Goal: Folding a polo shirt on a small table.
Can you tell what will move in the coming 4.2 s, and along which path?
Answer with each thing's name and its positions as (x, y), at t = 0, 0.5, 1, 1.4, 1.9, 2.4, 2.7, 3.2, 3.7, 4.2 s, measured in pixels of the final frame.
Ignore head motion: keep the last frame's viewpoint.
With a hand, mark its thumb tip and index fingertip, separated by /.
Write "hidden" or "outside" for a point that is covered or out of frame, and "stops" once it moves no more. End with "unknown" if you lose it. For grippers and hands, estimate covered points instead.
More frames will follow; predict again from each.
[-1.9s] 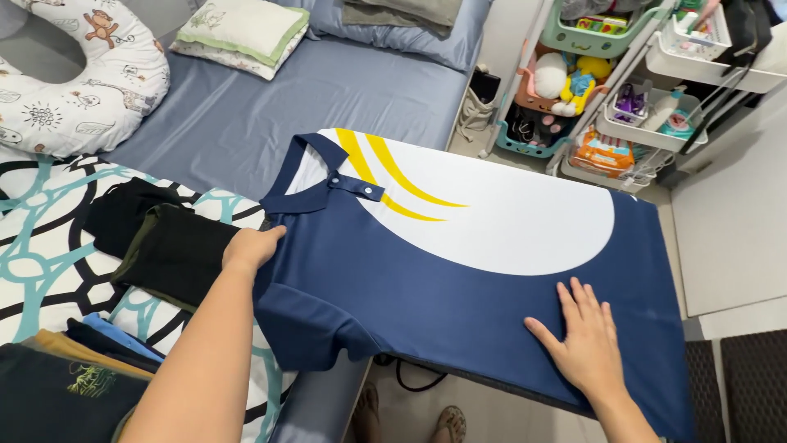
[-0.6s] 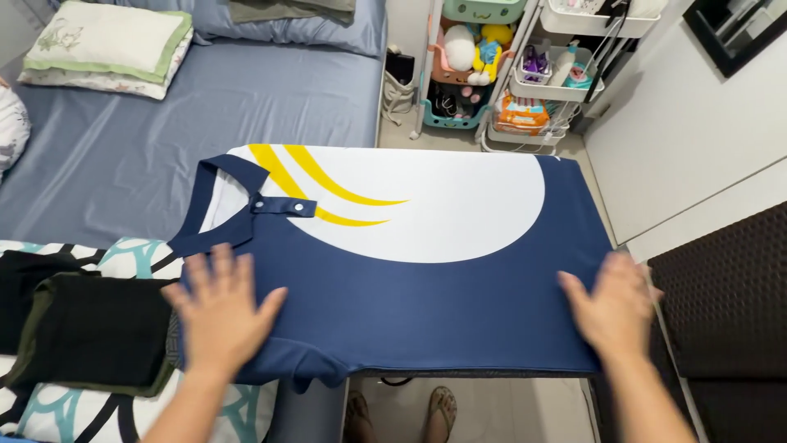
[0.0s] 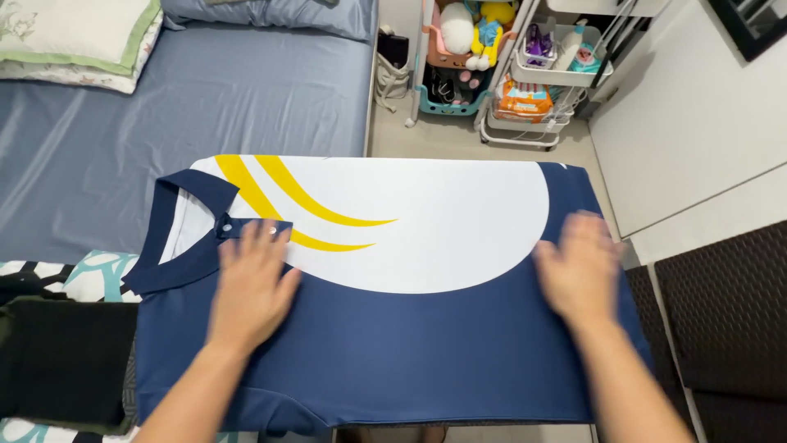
navy and white polo shirt: (387, 289) (387, 289) (387, 289) (387, 289) (387, 289) (397, 277) (393, 285) (400, 328) (404, 315) (401, 283)
left hand: (300, 270)/(286, 229) (269, 195)/(245, 164) (327, 202)/(301, 170) (386, 274)/(379, 233) (251, 337)/(224, 305) (173, 321)/(136, 315) (128, 347)/(117, 345) outside (308, 208)/(307, 193) (333, 157)/(324, 155)
right hand: (540, 246)/(578, 215) (550, 206)/(592, 179) (533, 193)/(559, 164) (480, 275)/(505, 231) (493, 344)/(525, 289) (585, 280)/(619, 263) (601, 294)/(632, 280) (620, 369)/(654, 347) (594, 206)/(607, 202) (584, 166)/(591, 158)

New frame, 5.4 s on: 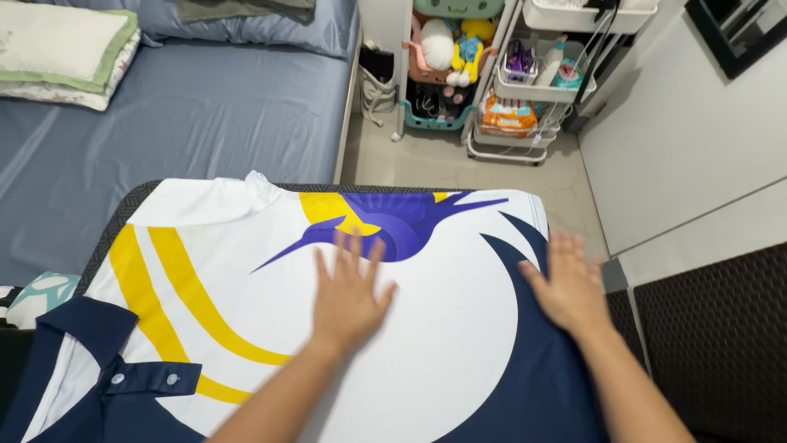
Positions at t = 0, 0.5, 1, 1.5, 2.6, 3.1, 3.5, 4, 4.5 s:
navy and white polo shirt: (332, 345) (332, 345) (302, 335) (263, 335) (317, 338) stops
left hand: (394, 284)/(378, 238) (180, 253)/(150, 235) (160, 220)/(157, 220) (137, 229)/(131, 229) (300, 313)/(287, 271) (364, 337)/(353, 292) (366, 290)/(351, 248) (355, 232)/(350, 200) (357, 235)/(347, 199)
right hand: (526, 263)/(560, 231) (438, 238)/(477, 201) (380, 242)/(402, 196) (153, 310)/(151, 251) (387, 312)/(414, 264) (419, 359)/(453, 306) (408, 326)/(438, 275) (360, 271)/(378, 219) (455, 258)/(485, 217)

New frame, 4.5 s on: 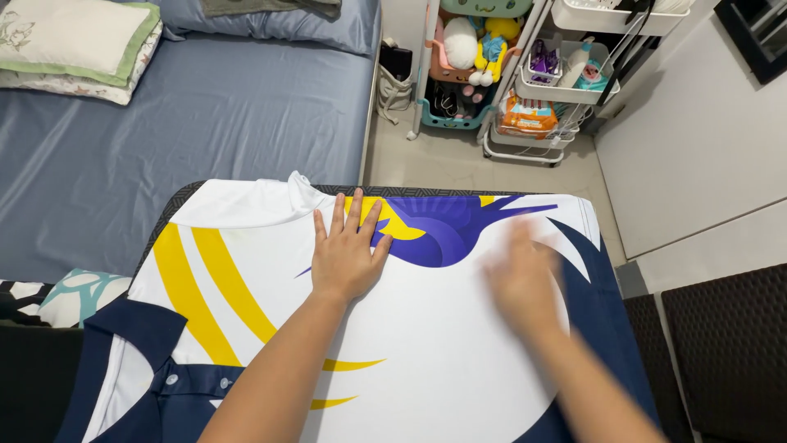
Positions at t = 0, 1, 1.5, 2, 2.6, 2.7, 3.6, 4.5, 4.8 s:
navy and white polo shirt: (381, 345) (379, 346) (389, 351) (400, 334) (406, 326) (406, 326) (406, 326) (400, 337) (400, 328)
left hand: (389, 239)/(378, 201) (180, 270)/(152, 230) (200, 312)/(175, 291) (196, 208)/(194, 215) (188, 262)/(172, 235) (215, 244)/(208, 207) (116, 258)/(118, 241) (207, 337)/(194, 306) (195, 272)/(202, 256)
right hand: (487, 263)/(518, 221) (337, 213)/(358, 199) (300, 265)/(328, 237) (306, 215)/(322, 223) (201, 254)/(205, 211) (228, 253)/(218, 207) (362, 223)/(389, 178) (536, 275)/(534, 233) (537, 269)/(521, 208)

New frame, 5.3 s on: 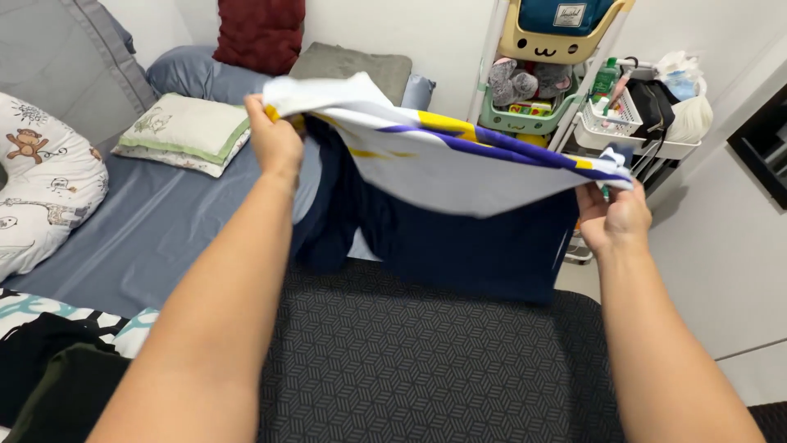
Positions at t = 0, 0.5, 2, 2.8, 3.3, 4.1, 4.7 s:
navy and white polo shirt: (430, 185) (422, 307) (412, 367) (428, 354) (417, 364) (404, 378) (404, 378)
left hand: (278, 126)/(271, 104) (231, 344)/(216, 337) (253, 246)/(240, 245) (239, 382)/(248, 366) (190, 426)/(156, 417) (243, 404)/(218, 369) (414, 428)/(387, 359)
right hand: (612, 176)/(616, 166) (612, 365)/(613, 360) (600, 295)/(605, 295) (615, 425)/(654, 407) outside (585, 433)/(629, 387) (557, 411)/(605, 376)

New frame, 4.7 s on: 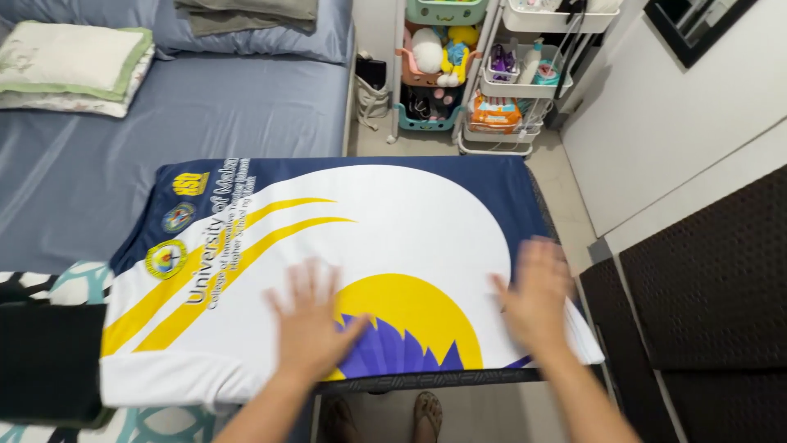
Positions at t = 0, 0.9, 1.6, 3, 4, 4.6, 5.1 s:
navy and white polo shirt: (344, 271) (344, 271) (344, 271) (295, 265) (355, 274) stops
left hand: (366, 318)/(332, 265) (475, 284)/(460, 242) (224, 310)/(178, 287) (132, 300)/(137, 290) (254, 298)/(210, 277) (139, 343)/(103, 326) (191, 317)/(184, 287)
right hand: (492, 280)/(531, 242) (506, 191)/(531, 163) (427, 297)/(458, 245) (249, 296)/(252, 239) (492, 259)/(520, 235) (486, 302)/(530, 257) (207, 349)/(213, 282)

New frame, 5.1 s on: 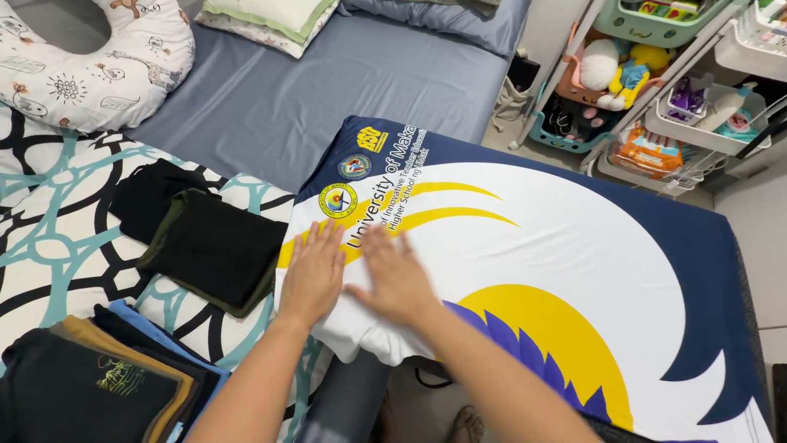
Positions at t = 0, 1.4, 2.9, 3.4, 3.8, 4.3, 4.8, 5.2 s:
navy and white polo shirt: (504, 277) (520, 272) (504, 265) (504, 265) (500, 267) (493, 268) (487, 264) (489, 271)
left hand: (343, 256)/(342, 227) (334, 220)/(324, 211) (321, 258)/(327, 225) (324, 253)/(321, 216) (317, 257)/(299, 232) (269, 329)/(269, 333) (267, 327)/(249, 296) (465, 310)/(435, 252)
right hand: (347, 289)/(367, 231) (400, 333)/(392, 292) (349, 322)/(374, 269) (382, 357)/(393, 302) (685, 370)/(740, 365) (717, 419)/(761, 440) (718, 412)/(764, 426) (504, 320)/(543, 280)

